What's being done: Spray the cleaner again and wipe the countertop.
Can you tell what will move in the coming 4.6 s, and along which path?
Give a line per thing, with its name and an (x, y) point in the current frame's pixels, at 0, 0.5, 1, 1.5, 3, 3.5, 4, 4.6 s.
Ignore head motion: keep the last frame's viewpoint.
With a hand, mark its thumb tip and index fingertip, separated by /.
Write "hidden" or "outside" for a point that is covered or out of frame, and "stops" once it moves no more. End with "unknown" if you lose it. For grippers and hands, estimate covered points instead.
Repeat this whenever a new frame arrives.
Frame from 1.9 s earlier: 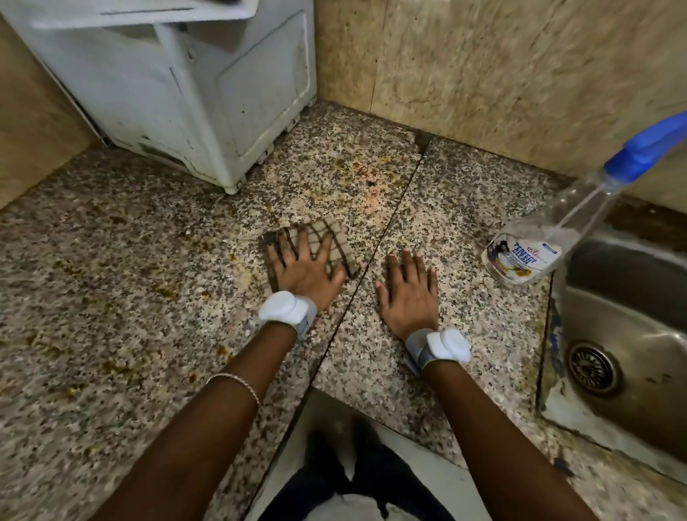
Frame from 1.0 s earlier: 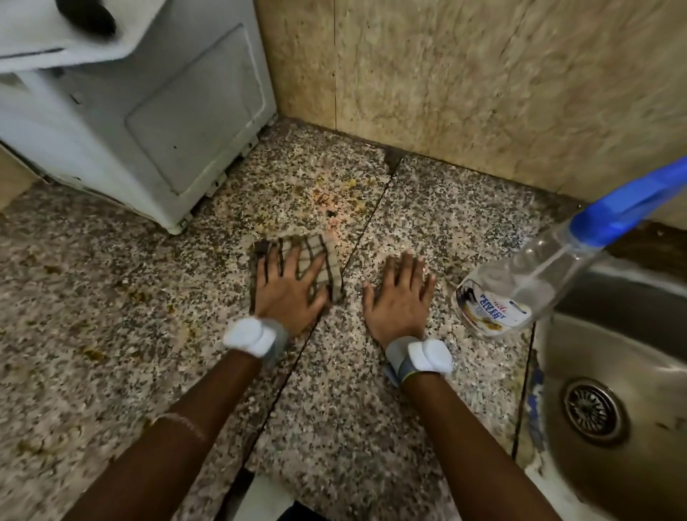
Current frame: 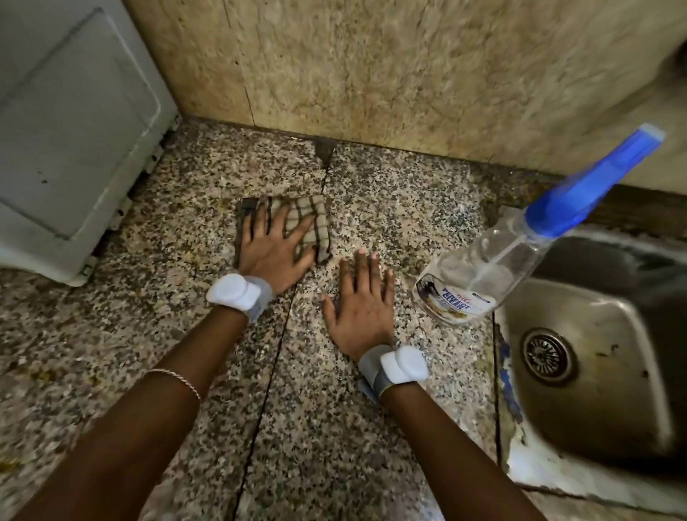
checkered cloth: (284, 227) (253, 276) (197, 296) (220, 239) (183, 191) (170, 233) (207, 253) (318, 390)
left hand: (315, 246)/(310, 210) (287, 301)/(276, 261) (241, 311)/(228, 272) (257, 247)/(248, 211) (224, 207)/(205, 178) (220, 246)/(203, 215) (253, 262)/(242, 227) (347, 379)/(336, 339)
right hand: (324, 289)/(349, 254) (324, 291)/(349, 255) (287, 257)/(307, 225) (287, 255)/(308, 222) (287, 257)/(307, 223) (287, 260)/(309, 227) (313, 289)/(333, 255) (391, 370)/(386, 338)

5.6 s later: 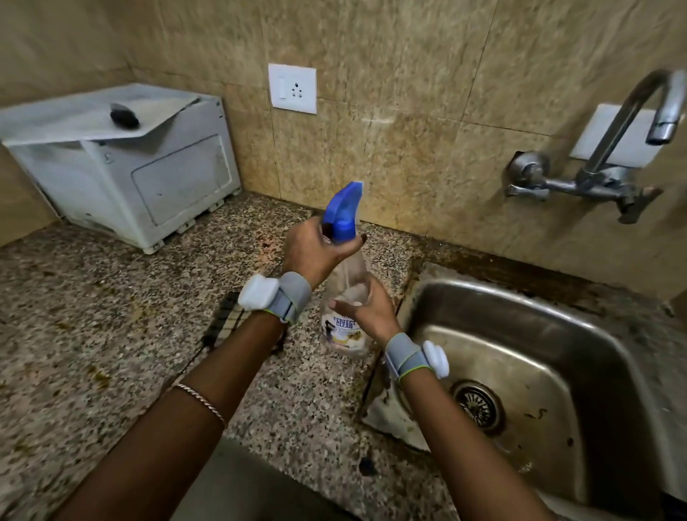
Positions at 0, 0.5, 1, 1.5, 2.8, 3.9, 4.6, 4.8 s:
clear spray bottle with blue nozzle: (346, 288) (215, 367) (157, 486) (140, 489) (120, 360) (77, 405) (51, 347) (45, 328)
left hand: (362, 235)/(338, 236) (195, 260)/(199, 263) (106, 379)/(123, 396) (62, 401)/(78, 423) (103, 257)/(117, 282) (3, 318)/(24, 342) outside/(8, 287) outside
right hand: (328, 302)/(347, 282) (214, 336)/(203, 351) (182, 405)/(202, 378) (176, 401)/(195, 367) (178, 340)/(196, 328) (138, 340)/(169, 310) (143, 345)/(175, 323) (143, 346)/(175, 325)

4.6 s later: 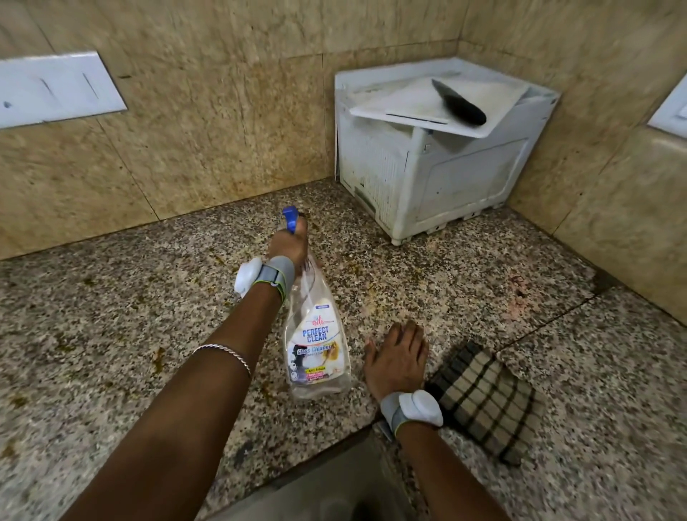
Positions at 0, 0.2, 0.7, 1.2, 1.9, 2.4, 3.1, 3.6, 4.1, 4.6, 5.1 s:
checkered cloth: (486, 401) (486, 401) (486, 401) (486, 401) (486, 401) (488, 391) (314, 345) (327, 353) (342, 347) (374, 303) (381, 316)
clear spray bottle with blue nozzle: (311, 315) (314, 297) (312, 299) (451, 291) (683, 420) (650, 435) stops
left hand: (302, 217)/(305, 246) (297, 202)/(300, 227) (293, 200)/(301, 224) (496, 188)/(486, 205) (515, 347)/(514, 337) (508, 423)/(517, 389) (343, 359)/(339, 326) (359, 371)/(356, 336) (377, 357)/(373, 324) (403, 318)/(397, 291) (412, 331)/(408, 302)
right hand: (367, 346)/(397, 336) (367, 347)/(396, 337) (371, 338)/(398, 327) (428, 314)/(458, 297) (623, 425)/(681, 453) (540, 442)/(575, 432) (401, 363)/(422, 342) (395, 366)/(417, 348) (417, 349)/(437, 333) (429, 336)/(453, 323) (445, 327)/(469, 315)

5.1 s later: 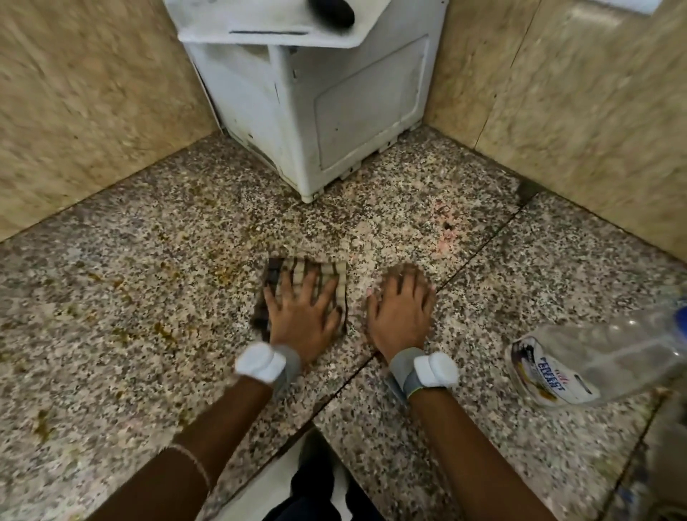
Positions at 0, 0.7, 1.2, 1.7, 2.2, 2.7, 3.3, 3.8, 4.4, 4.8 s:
checkered cloth: (303, 293) (312, 239) (276, 287) (235, 255) (245, 246) (264, 209) (253, 292) (244, 274) (203, 181) (214, 173)
left hand: (339, 303)/(330, 269) (343, 247)/(334, 219) (302, 290)/(293, 258) (265, 257)/(250, 230) (281, 259)/(268, 230) (295, 219)/(283, 192) (286, 304)/(277, 269) (272, 273)/(259, 244) (234, 186)/(219, 167) (250, 176)/(235, 157)
right hand: (373, 287)/(398, 265) (376, 281)/(404, 258) (369, 279)/(402, 255) (314, 272)/(334, 249) (314, 273)/(336, 251) (316, 249)/(340, 228) (318, 251)/(340, 229) (292, 243)/(309, 223) stops

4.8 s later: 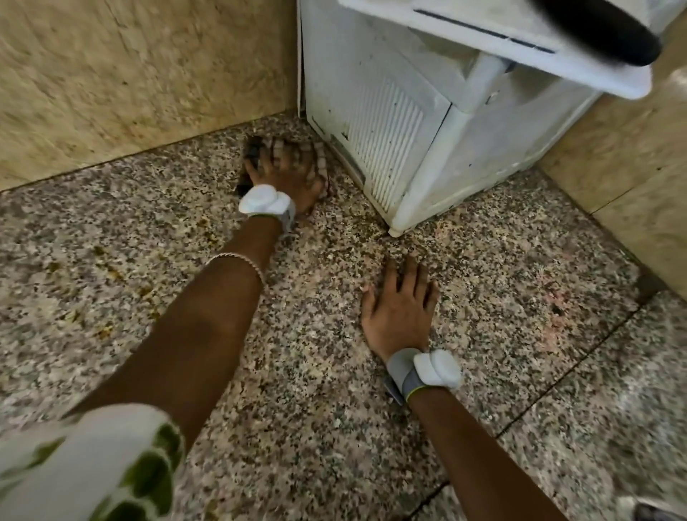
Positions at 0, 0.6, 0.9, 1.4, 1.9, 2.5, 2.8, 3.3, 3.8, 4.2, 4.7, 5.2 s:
checkered cloth: (283, 165) (313, 217) (291, 196) (261, 156) (311, 279) (403, 339) (415, 358) (411, 369) stops
clear spray bottle with blue nozzle: (657, 511) (657, 511) (657, 511) (657, 511) (657, 511) (657, 511) (657, 511) (657, 511) (679, 453) (473, 481) outside outside
left hand: (328, 183)/(313, 153) (351, 244)/(341, 206) (331, 214)/(314, 182) (300, 166)/(285, 141) (352, 306)/(350, 262) (446, 406)/(438, 363) (482, 389)/(501, 360) outside outside outside outside outside
right hand: (370, 284)/(394, 263) (369, 285)/(393, 260) (371, 286)/(394, 260) (369, 286)/(393, 261) (380, 293)/(397, 264) (477, 371)/(483, 337) (520, 429)/(532, 395) outside outside outside outside outside/(299, 469)

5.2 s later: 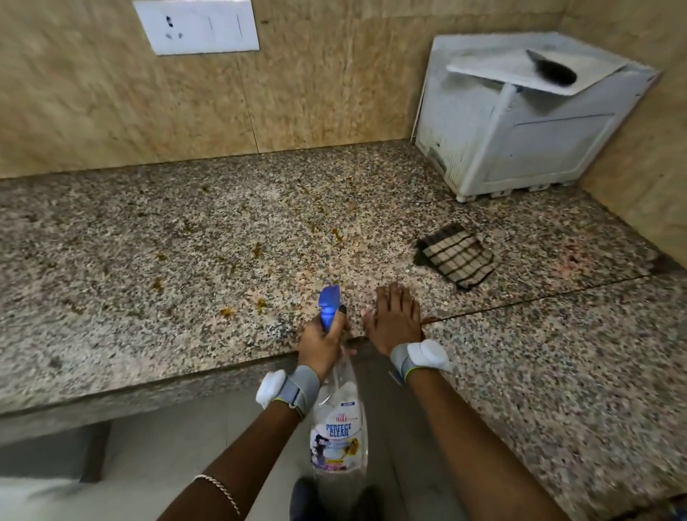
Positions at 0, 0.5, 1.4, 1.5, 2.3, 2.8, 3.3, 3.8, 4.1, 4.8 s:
clear spray bottle with blue nozzle: (337, 400) (332, 382) (315, 315) (315, 310) (338, 274) (341, 240) (332, 264) (314, 246) (314, 242) (483, 228)
left hand: (342, 313)/(342, 329) (330, 290)/(335, 312) (291, 222)/(298, 252) (293, 216)/(303, 247) (333, 188)/(337, 212) (331, 154)/(336, 180) (317, 181)/(321, 206) (290, 166)/(295, 191) (288, 158)/(286, 185) (534, 144)/(518, 162)
right hand: (367, 310)/(382, 284) (367, 310)/(382, 283) (365, 283)/(384, 268) (370, 274)/(389, 259) (374, 250)/(388, 246) (372, 259)/(387, 251) (374, 253)/(390, 242) (375, 254)/(391, 239) (375, 247)/(390, 232) (474, 233)/(491, 230)

